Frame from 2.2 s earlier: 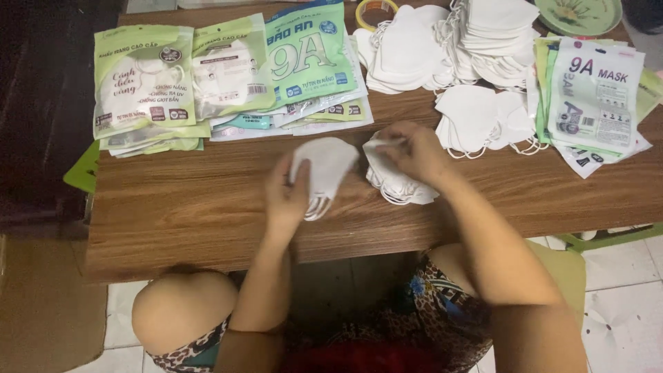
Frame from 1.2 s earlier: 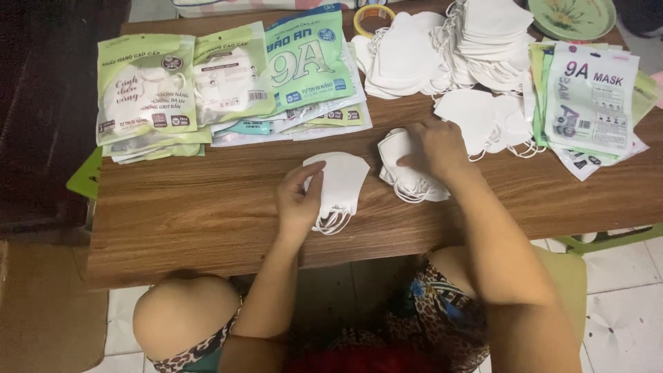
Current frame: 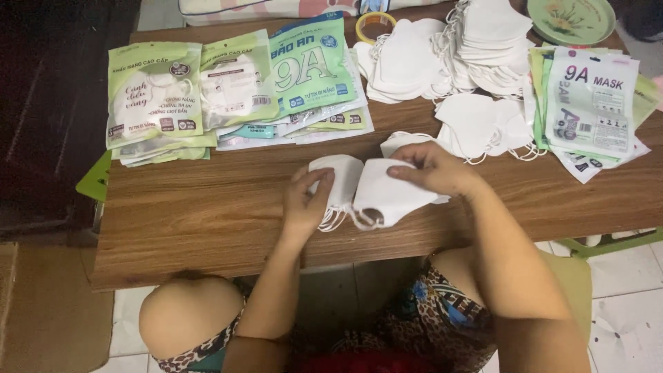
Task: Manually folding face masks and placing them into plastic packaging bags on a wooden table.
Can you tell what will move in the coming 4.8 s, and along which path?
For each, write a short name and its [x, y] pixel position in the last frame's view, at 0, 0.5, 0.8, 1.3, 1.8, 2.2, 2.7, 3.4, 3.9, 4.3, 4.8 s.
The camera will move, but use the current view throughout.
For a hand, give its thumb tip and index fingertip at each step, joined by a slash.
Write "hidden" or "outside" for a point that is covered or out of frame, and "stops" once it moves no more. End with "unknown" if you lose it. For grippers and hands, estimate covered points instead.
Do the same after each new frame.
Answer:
stack of white face masks: [336, 184] [338, 201] [326, 186] [335, 186] [335, 186] [336, 186] [334, 185] [342, 193] [335, 183] [337, 186] [338, 188]
white face mask: [392, 191] [364, 201] hidden hidden hidden hidden hidden hidden hidden hidden hidden
white face mask: hidden hidden hidden hidden hidden hidden [417, 163] [364, 196] hidden hidden hidden
left hand: [331, 174]/[333, 172] [340, 183]/[342, 185] [320, 175]/[321, 175] [320, 170]/[323, 173] [320, 171]/[322, 175] [320, 171]/[323, 173] [320, 170]/[322, 173] [338, 179]/[340, 179] [320, 174]/[323, 174] stops
right hand: [390, 177]/[384, 173] [367, 184]/[363, 178] [420, 146]/[418, 140] [403, 164]/[410, 135] [412, 158]/[414, 135] [431, 145]/[423, 133] [426, 143]/[424, 134] [362, 178]/[363, 172] [409, 239]/[404, 220] [405, 130]/[405, 120] [420, 154]/[419, 135]

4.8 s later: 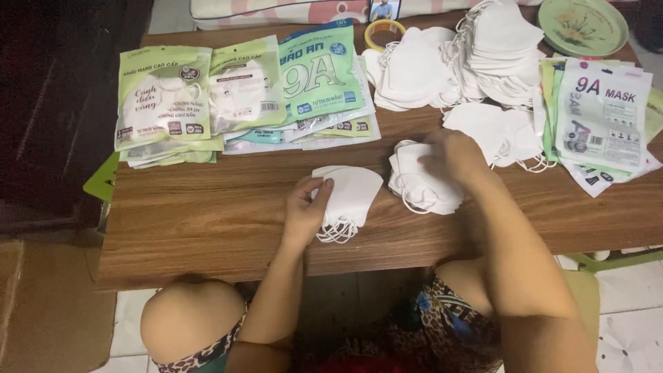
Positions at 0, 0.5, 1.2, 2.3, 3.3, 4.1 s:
stack of white face masks: [346, 197] [342, 198] [345, 194] [351, 199] [330, 188] [337, 193]
white face mask: [425, 176] [388, 198] hidden hidden hidden hidden
left hand: [329, 182]/[333, 184] [339, 184]/[342, 186] [319, 179]/[323, 180] [332, 191]/[323, 171] [306, 176]/[311, 175] [317, 180]/[320, 179]
right hand: [428, 164]/[428, 146] [389, 181]/[384, 175] [418, 168]/[421, 143] [440, 152]/[442, 141] [422, 178]/[419, 162] [427, 171]/[425, 161]

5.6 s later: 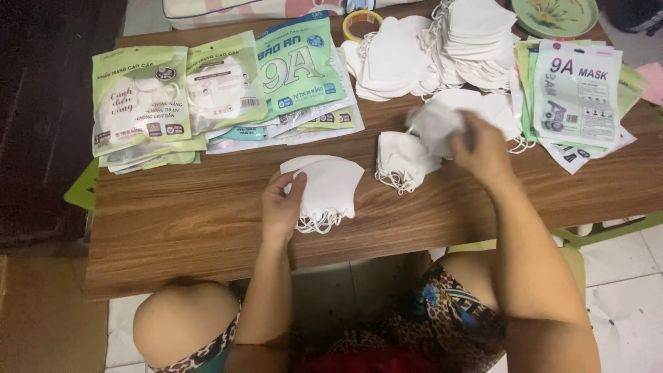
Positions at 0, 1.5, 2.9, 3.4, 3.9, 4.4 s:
stack of white face masks: [325, 188] [350, 195] [350, 182] [343, 196] [358, 184] [357, 175]
white face mask: hidden hidden [420, 160] [377, 181] [364, 176] hidden
left hand: [301, 177]/[303, 175] [332, 178]/[332, 178] [337, 149]/[342, 148] [349, 158]/[359, 157] [349, 161]/[357, 155] [336, 165]/[346, 150]
right hand: [454, 138]/[455, 112] [421, 166]/[418, 143] [419, 148]/[423, 139] [372, 169]/[375, 163] [361, 177]/[366, 136] [412, 137]/[416, 130]

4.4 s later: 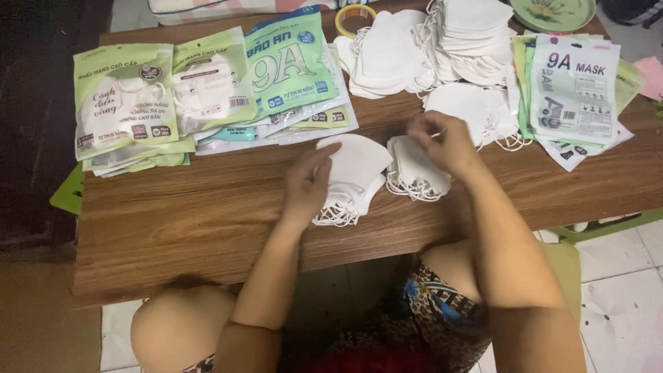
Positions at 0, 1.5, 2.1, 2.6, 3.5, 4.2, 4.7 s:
stack of white face masks: [350, 174] [341, 195] [350, 191] [348, 191] [339, 197] [347, 189] [349, 194]
white face mask: hidden hidden hidden [419, 159] [368, 193] hidden hidden
left hand: [328, 164]/[338, 148] [339, 176]/[340, 174] [329, 174]/[332, 174] [329, 174]/[331, 173] [336, 173]/[340, 175] [321, 169]/[327, 169] [330, 174]/[331, 173]
right hand: [406, 133]/[410, 126] [357, 177]/[360, 175] [409, 172]/[415, 148] [425, 141]/[426, 132] [362, 171]/[364, 168] [411, 169]/[420, 146] [417, 165]/[423, 147]

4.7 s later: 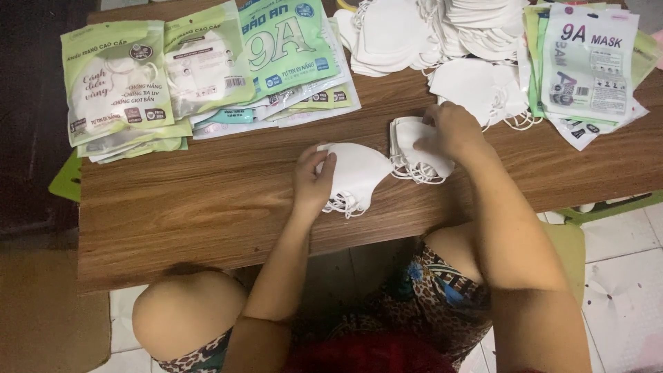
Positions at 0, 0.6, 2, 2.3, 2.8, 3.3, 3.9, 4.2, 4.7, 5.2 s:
white face mask: [421, 145] [400, 152] hidden hidden hidden hidden hidden hidden hidden hidden
white face mask: hidden hidden hidden hidden [420, 148] [419, 152] [360, 178] [358, 177] hidden hidden
left hand: [332, 155]/[333, 154] [325, 150]/[328, 143] [310, 147]/[318, 142] [320, 152]/[325, 147] [319, 152]/[324, 146] [320, 151]/[323, 145] [325, 152]/[331, 147] [337, 158]/[337, 149] [311, 155]/[312, 146] [320, 162]/[325, 145]
right hand: [422, 145]/[428, 126] [400, 134]/[402, 122] [415, 151]/[418, 128] [416, 150]/[424, 124] [420, 145]/[433, 124] [421, 132]/[422, 124] [356, 153]/[360, 150] [350, 152]/[357, 151] [415, 146]/[423, 123] [419, 147]/[430, 121]

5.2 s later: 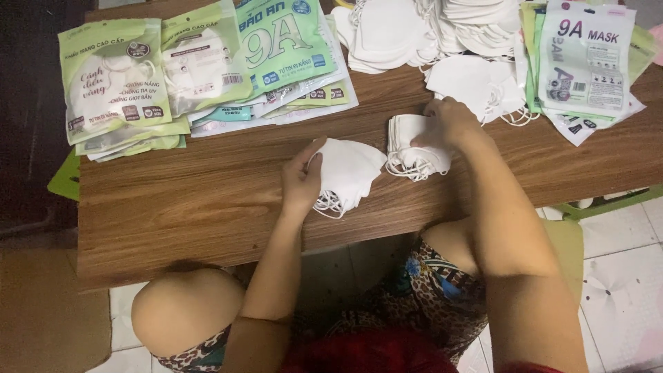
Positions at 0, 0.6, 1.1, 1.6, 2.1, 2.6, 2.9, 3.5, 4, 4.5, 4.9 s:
stack of white face masks: [347, 173] [346, 174] [346, 173] [343, 180] [348, 174] [349, 174] [350, 174] [340, 160] [323, 166] [333, 164] [343, 171]
white face mask: hidden [417, 143] [415, 138] [356, 175] hidden hidden hidden hidden hidden hidden hidden
white face mask: hidden hidden hidden hidden hidden hidden [418, 143] [414, 127] [340, 154] [337, 159] hidden
left hand: [318, 158]/[322, 141] [325, 166]/[330, 148] [328, 161]/[331, 152] [337, 154]/[338, 154] [328, 155]/[332, 156] [327, 155]/[330, 157] [328, 156]/[331, 158] [324, 125]/[326, 124] [306, 131]/[319, 132] [319, 138]/[330, 137] [325, 149]/[334, 141]
right hand: [416, 142]/[428, 117] [418, 141]/[427, 114] [418, 117]/[419, 111] [348, 154]/[349, 147] [421, 137]/[422, 116] [416, 144]/[425, 120] [416, 142]/[426, 120] [419, 112]/[420, 100] [337, 139]/[341, 135] [335, 142]/[339, 139] [348, 151]/[351, 148]

